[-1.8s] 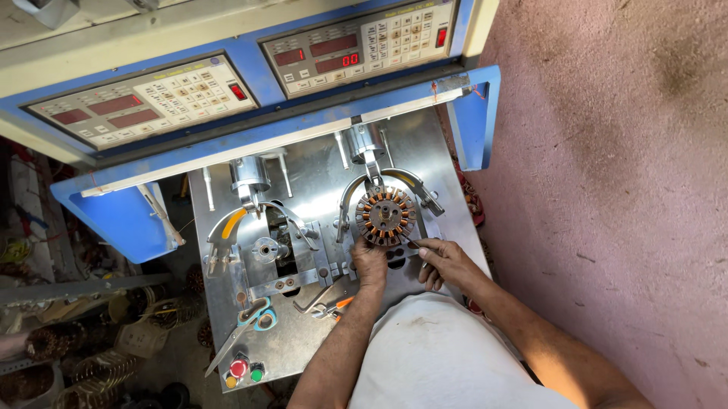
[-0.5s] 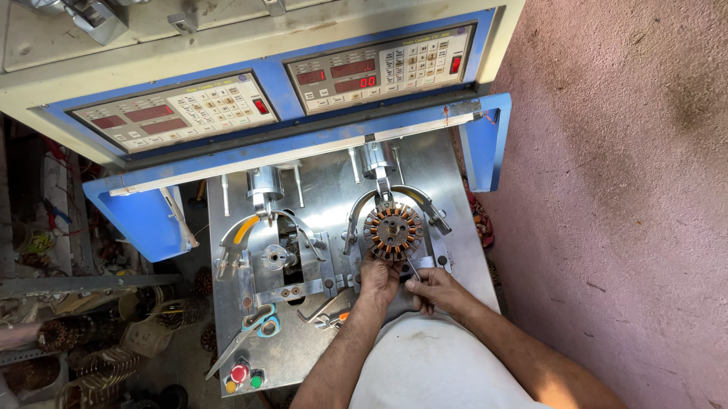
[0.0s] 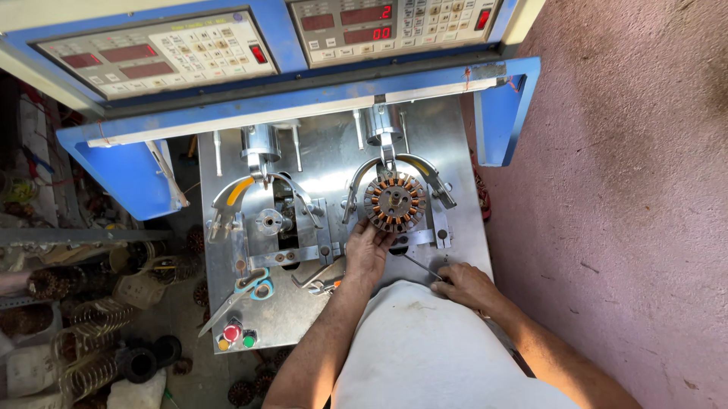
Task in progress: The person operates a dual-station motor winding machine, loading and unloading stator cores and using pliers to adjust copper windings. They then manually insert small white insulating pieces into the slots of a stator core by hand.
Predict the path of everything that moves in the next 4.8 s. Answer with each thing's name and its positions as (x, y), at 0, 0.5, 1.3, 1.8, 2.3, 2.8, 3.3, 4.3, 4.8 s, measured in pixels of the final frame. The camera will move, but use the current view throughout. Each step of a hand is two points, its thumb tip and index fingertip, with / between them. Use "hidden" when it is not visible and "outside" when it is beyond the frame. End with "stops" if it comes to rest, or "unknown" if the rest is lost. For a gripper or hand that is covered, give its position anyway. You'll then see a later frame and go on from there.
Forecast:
copper-wound stator with shaft: (395, 202) (390, 206) (325, 282) outside outside outside outside outside outside
silver hex key: (419, 264) outside stops
left hand: (376, 221)/(376, 214) (367, 222)/(372, 215) (302, 282)/(334, 229) outside/(188, 391) outside outside outside outside outside
right hand: (432, 288)/(440, 285) (410, 229)/(418, 209) (404, 227)/(396, 218) (268, 326)/(262, 331) outside outside outside outside outside

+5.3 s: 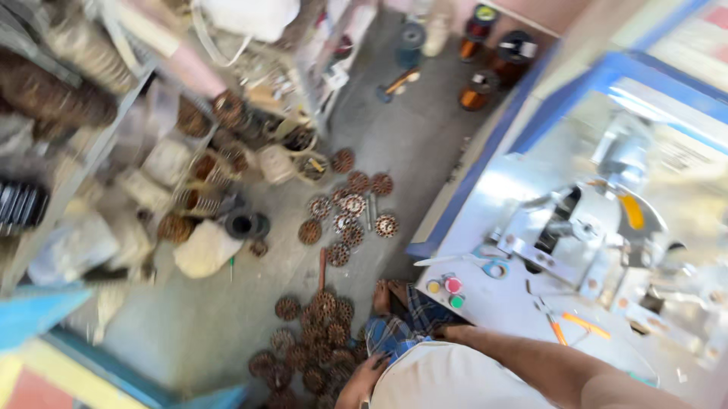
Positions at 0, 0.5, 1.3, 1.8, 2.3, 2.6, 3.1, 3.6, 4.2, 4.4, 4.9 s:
unwound stator core with shaft: hidden outside outside outside outside outside outside (637, 364) (641, 356) (648, 356) (644, 352)
orange-handled cutting pliers: (564, 322) (564, 322) (564, 322) (564, 322) (564, 322) (564, 322) (564, 322) (568, 332) (570, 348) (585, 349) (608, 362)
left hand: (399, 349)/(390, 346) (474, 354)/(473, 357) outside outside outside outside outside (664, 385)/(647, 369) (672, 375)/(654, 362) (678, 377)/(659, 364) (671, 370)/(650, 363)
right hand: (424, 348)/(421, 341) (615, 395)/(611, 388) outside outside outside outside outside (679, 370)/(681, 365) (635, 400)/(628, 386) (634, 402)/(626, 388) (634, 407)/(627, 395)

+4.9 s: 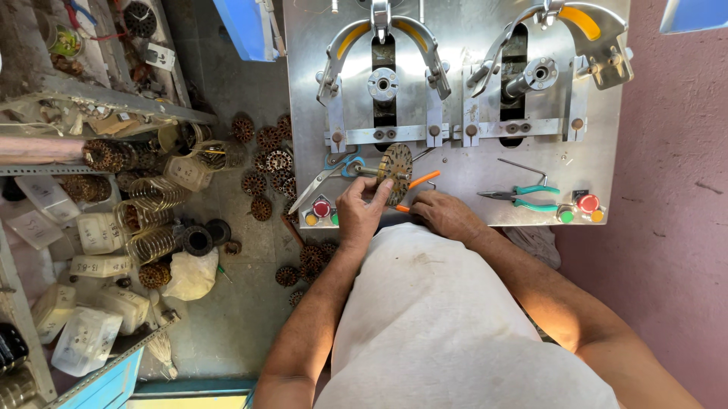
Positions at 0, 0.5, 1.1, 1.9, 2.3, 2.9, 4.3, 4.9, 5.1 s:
unwound stator core with shaft: (395, 174) (390, 174) (402, 153) stops
bunch of white insulating pieces: hidden hidden hidden hidden outside outside (476, 165) (494, 152) (497, 152)
left hand: (389, 183)/(382, 185) (392, 198)/(378, 193) (250, 195)/(250, 191) outside outside outside (480, 163)/(481, 156) (488, 144)/(485, 137) (491, 138)/(489, 133)
right hand: (419, 218)/(413, 212) (432, 204)/(430, 197) (413, 176)/(413, 169) (306, 117)/(307, 107) (293, 116)/(292, 105) (282, 114)/(282, 101) (505, 154)/(478, 152) (499, 154)/(500, 150) (503, 154)/(507, 142)

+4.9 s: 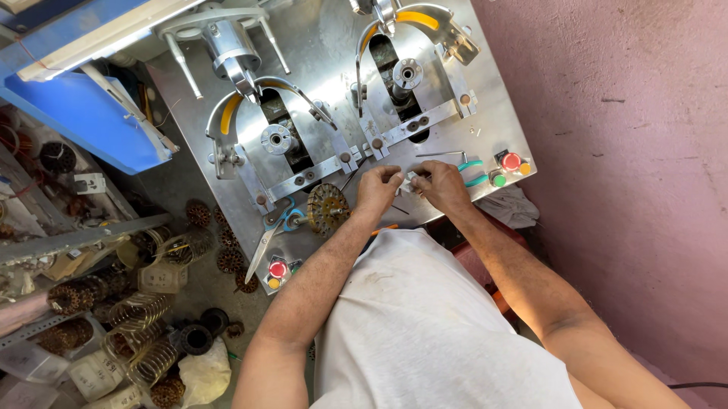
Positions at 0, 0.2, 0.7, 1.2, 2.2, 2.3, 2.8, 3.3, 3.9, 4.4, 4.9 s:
bunch of white insulating pieces: (407, 182) (408, 182) (404, 185) (395, 192) stops
small white insulating piece: hidden hidden hidden (340, 256) (329, 222) hidden hidden hidden hidden hidden hidden
left hand: (401, 174)/(398, 167) (399, 171)/(398, 164) (389, 183)/(392, 170) (327, 263)/(329, 252) (328, 236)/(312, 229) (330, 236)/(320, 227) (328, 234)/(321, 225) (330, 235)/(324, 221) (327, 233)/(321, 222) (329, 233)/(321, 220) (322, 230)/(318, 223)
right hand: (414, 180)/(415, 174) (417, 179)/(416, 167) (421, 177)/(423, 173) (352, 254)/(347, 245) (333, 225)/(332, 214) (332, 224)/(329, 215) (331, 226)/(329, 216) (333, 224)/(331, 215) (330, 226)/(327, 215) (338, 229)/(334, 219) (420, 195)/(415, 182)

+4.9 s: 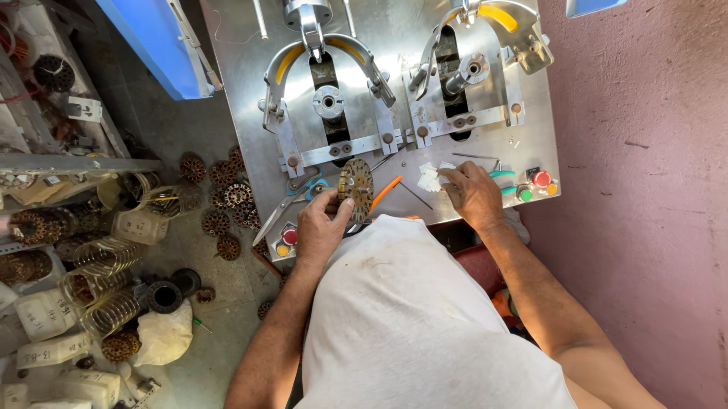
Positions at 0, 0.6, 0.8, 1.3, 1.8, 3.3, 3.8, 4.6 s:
small white insulating piece: hidden (450, 182) (445, 180) (367, 213) (360, 221) hidden hidden hidden
left hand: (350, 200)/(345, 192) (355, 208)/(342, 192) (347, 207)/(337, 195) (365, 221)/(363, 213) (356, 217)/(350, 216) (355, 204)/(349, 191) (354, 203)/(344, 191) (351, 198)/(344, 187)
right hand: (445, 188)/(444, 174) (450, 181)/(453, 170) (447, 184)/(446, 173) (376, 214)/(372, 206) (369, 234)/(359, 214) (360, 191)/(359, 182) (358, 197)/(357, 185) (452, 183)/(446, 171)

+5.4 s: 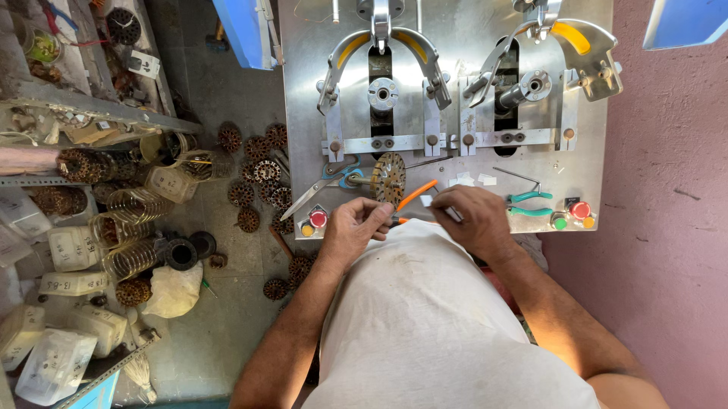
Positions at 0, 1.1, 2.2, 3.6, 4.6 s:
unwound stator core with shaft: (388, 180) (388, 180) (378, 195) stops
small white insulating piece: (427, 200) (385, 205) hidden hidden hidden
left hand: (387, 209)/(387, 212) (379, 204)/(376, 201) (376, 210)/(375, 194) (376, 196)/(371, 177) (370, 220)/(374, 215)
right hand: (433, 210)/(439, 204) (390, 212)/(389, 201) (383, 192)/(384, 185) (464, 189)/(464, 183) (381, 222)/(381, 213)

